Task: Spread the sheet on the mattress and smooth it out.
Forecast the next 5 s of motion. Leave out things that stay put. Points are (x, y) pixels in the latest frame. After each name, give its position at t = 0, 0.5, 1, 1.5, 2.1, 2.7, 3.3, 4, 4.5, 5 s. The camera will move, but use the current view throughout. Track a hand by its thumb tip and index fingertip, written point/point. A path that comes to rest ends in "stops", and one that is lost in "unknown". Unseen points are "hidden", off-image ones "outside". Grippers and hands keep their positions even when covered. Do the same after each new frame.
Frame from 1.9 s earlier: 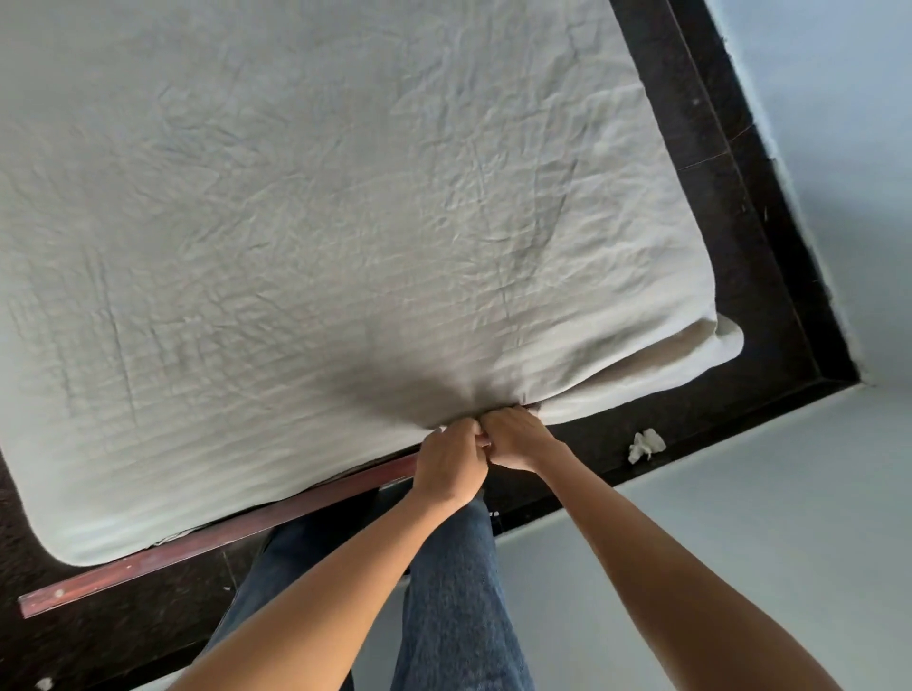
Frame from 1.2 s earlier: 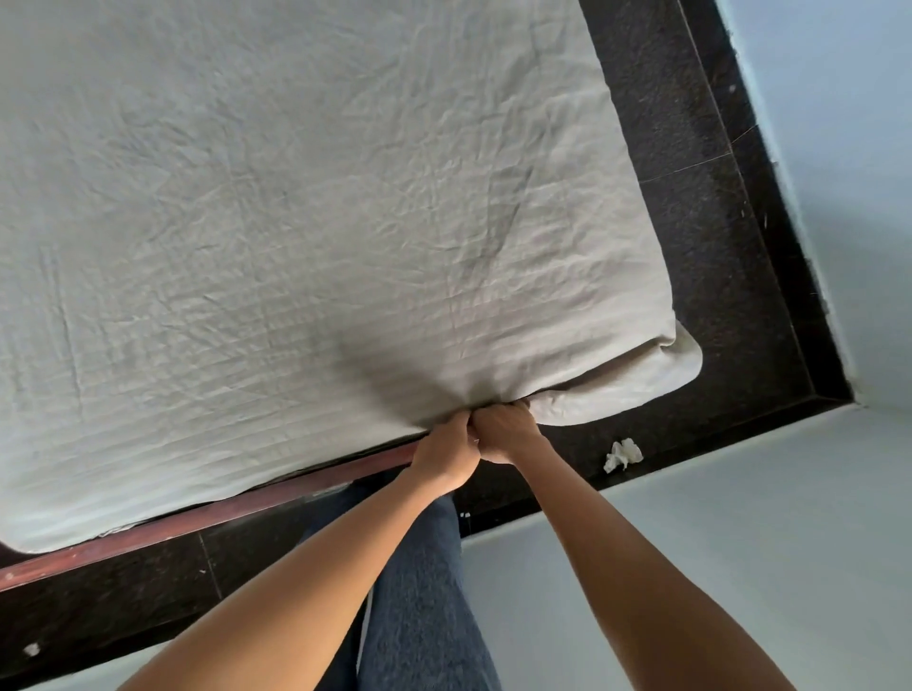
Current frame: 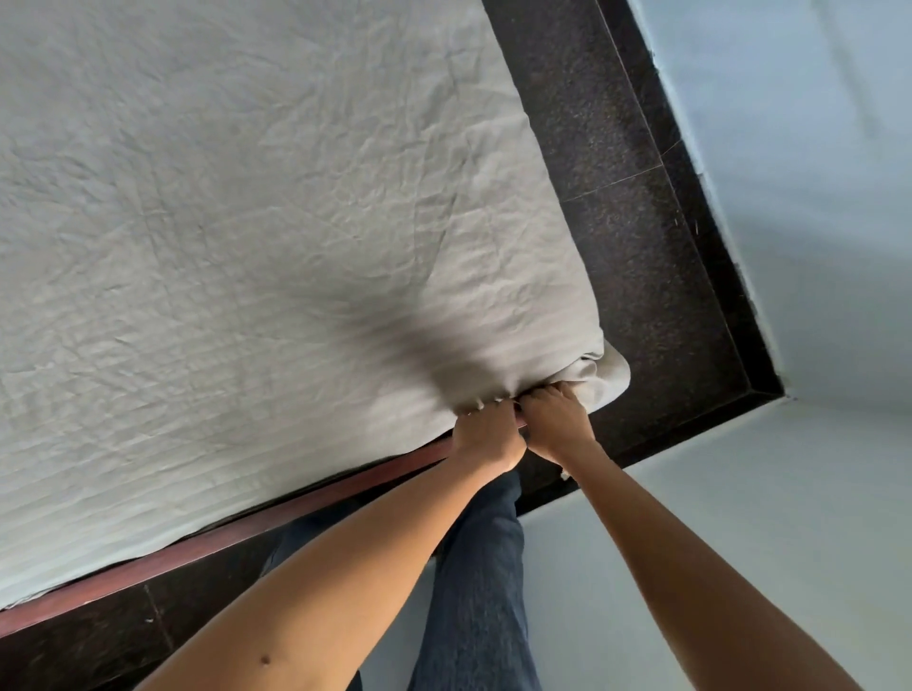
light grey bed sheet: (271, 249) (312, 224) (316, 211) (211, 158) (268, 76) (282, 162) (322, 252) (391, 267) (400, 215) (309, 195)
left hand: (509, 423)/(511, 406) (564, 401)/(564, 374) (596, 358)/(602, 342) (551, 381)/(541, 338) (498, 261)/(470, 258) (460, 302)/(417, 311) (529, 345)/(507, 387) (596, 322)/(581, 318) (544, 291)/(513, 320) (457, 235)/(430, 267)
right hand: (524, 422)/(519, 414) (586, 412)/(570, 398) (600, 363)/(593, 353) (576, 378)/(546, 323) (567, 282)/(521, 265) (455, 283)/(411, 296) (533, 339)/(496, 363) (599, 358)/(566, 350) (475, 283)/(416, 297) (511, 230)/(486, 258)

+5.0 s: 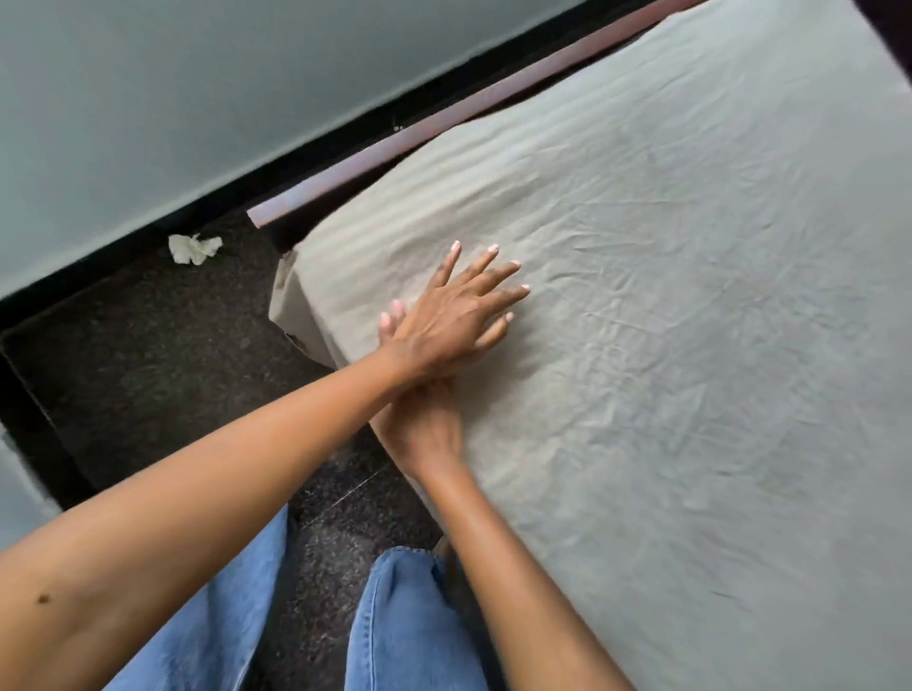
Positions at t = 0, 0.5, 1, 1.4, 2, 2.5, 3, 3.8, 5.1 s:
light grey bed sheet: (663, 328) (622, 351) (616, 344) (657, 351) (734, 411) (800, 554) outside outside outside
left hand: (512, 314)/(521, 289) (419, 288)/(407, 244) (339, 298)/(321, 264) (519, 340)/(524, 307) (691, 380)/(696, 334) (794, 604)/(812, 574) outside outside outside
right hand: (409, 409)/(424, 377) (553, 328)/(590, 288) (368, 367)/(363, 306) (533, 365)/(557, 327) (669, 380)/(688, 354) (766, 608)/(796, 598) outside outside outside

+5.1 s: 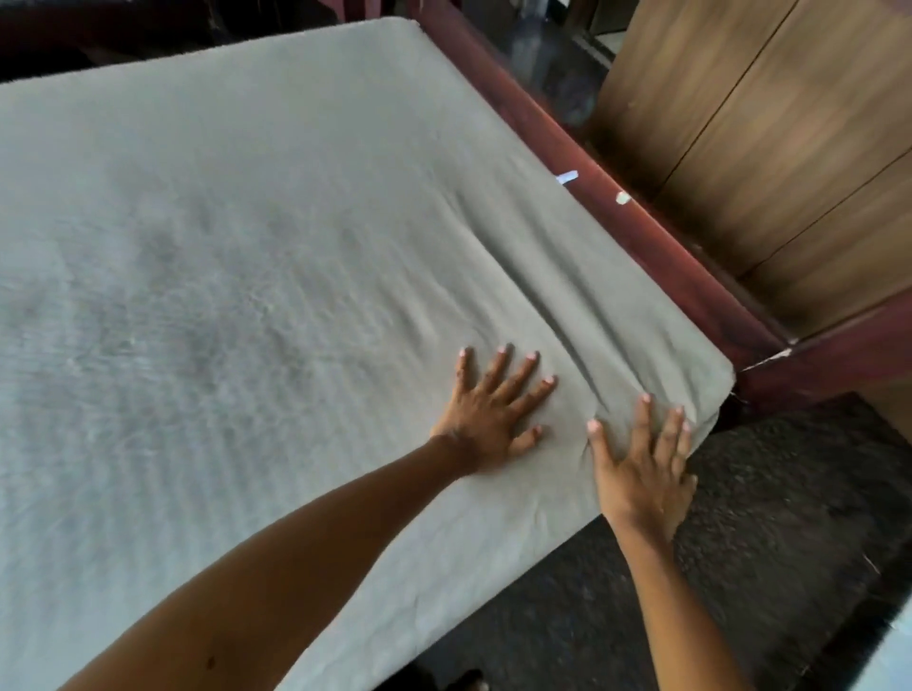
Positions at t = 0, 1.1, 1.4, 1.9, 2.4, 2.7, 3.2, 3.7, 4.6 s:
light grey bed sheet: (299, 306) (387, 286) (372, 307) (357, 310) (418, 318) (489, 324) (527, 352) (524, 346) (519, 357)
left hand: (546, 426)/(555, 373) (646, 359)/(625, 335) (548, 330)/(539, 293) (653, 436)/(669, 394) (629, 473)/(678, 445) (659, 485)/(688, 445) (656, 481)/(688, 449) (647, 477)/(671, 437) (664, 477)/(669, 467)
right hand: (594, 425)/(644, 398) (658, 360)/(670, 334) (582, 356)/(599, 326) (649, 431)/(666, 405) (659, 476)/(672, 445) (674, 481)/(678, 439) (674, 451)/(663, 434) (671, 432)/(663, 425) (684, 461)/(677, 454)

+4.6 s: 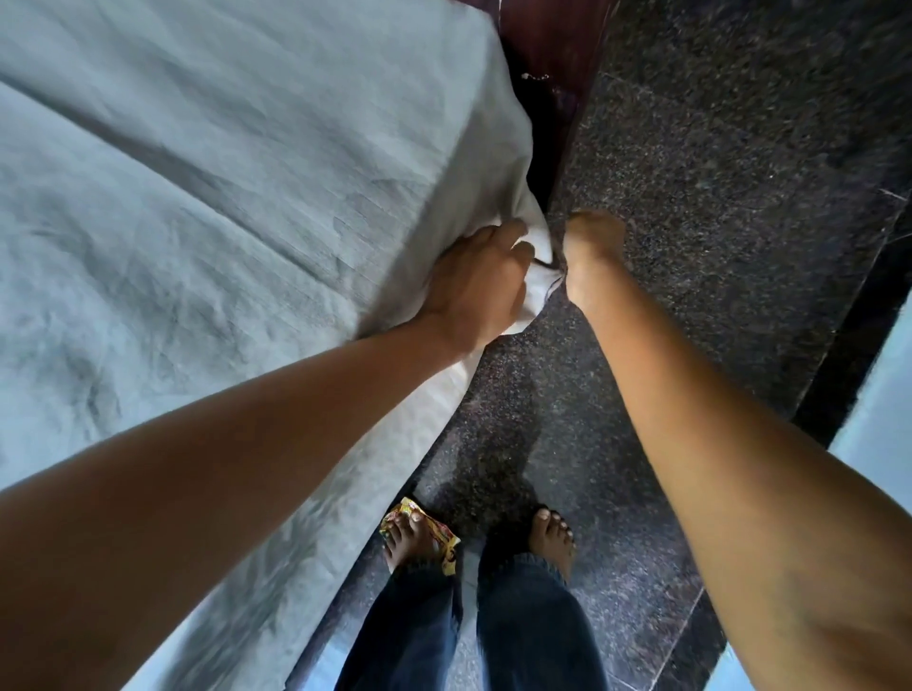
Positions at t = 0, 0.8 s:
left hand: (513, 274)/(523, 252) (516, 272)/(520, 219)
right hand: (562, 225)/(545, 221) (561, 264)/(568, 272)

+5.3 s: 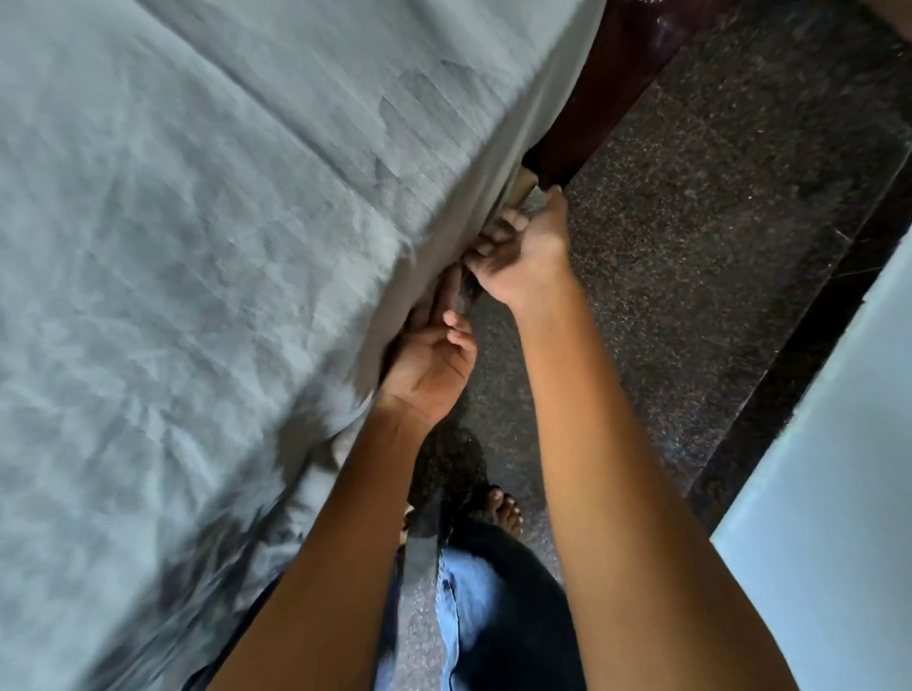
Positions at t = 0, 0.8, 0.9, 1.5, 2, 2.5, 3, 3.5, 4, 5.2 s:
light grey bed sheet: (207, 242) (119, 388) (124, 388) (163, 357) (161, 372) (94, 465) (70, 509) (53, 517) (56, 531) (73, 514)
left hand: (468, 317)/(454, 270) (346, 436)/(335, 420) (335, 452)/(314, 425) (344, 428)/(360, 405) (330, 428)/(345, 399) (287, 614)/(289, 544) (286, 608)/(259, 550) (272, 553)/(237, 520) (236, 642)/(222, 582) (282, 581)/(244, 512)
right hand: (546, 185)/(495, 210) (483, 264)/(415, 286) (483, 258)/(415, 284) (547, 187)/(472, 214) (539, 189)/(511, 208) (350, 500)/(333, 462) (274, 536)/(306, 436) (306, 531)/(313, 446) (295, 554)/(293, 479) (323, 493)/(337, 436)

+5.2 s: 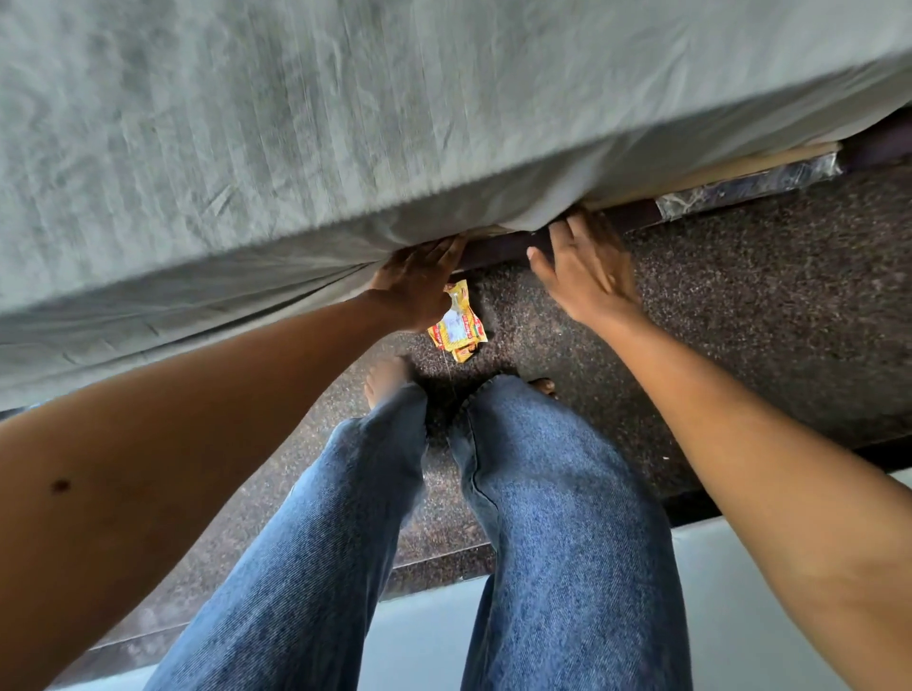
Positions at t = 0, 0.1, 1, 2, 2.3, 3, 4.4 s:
light grey bed sheet: (385, 128) (391, 129) (378, 139) (365, 138) (314, 159) (185, 198) (121, 197)
left hand: (449, 288)/(459, 224) (449, 291)/(459, 228) (454, 286)/(469, 223) (391, 294)/(365, 249) (367, 316)/(369, 252) (253, 339)/(253, 290) (218, 345)/(215, 292)
right hand: (532, 247)/(557, 222) (531, 253)/(559, 227) (514, 279)/(534, 248) (458, 285)/(473, 244) (367, 311)/(385, 252) (367, 314)/(382, 258) (252, 319)/(298, 278)

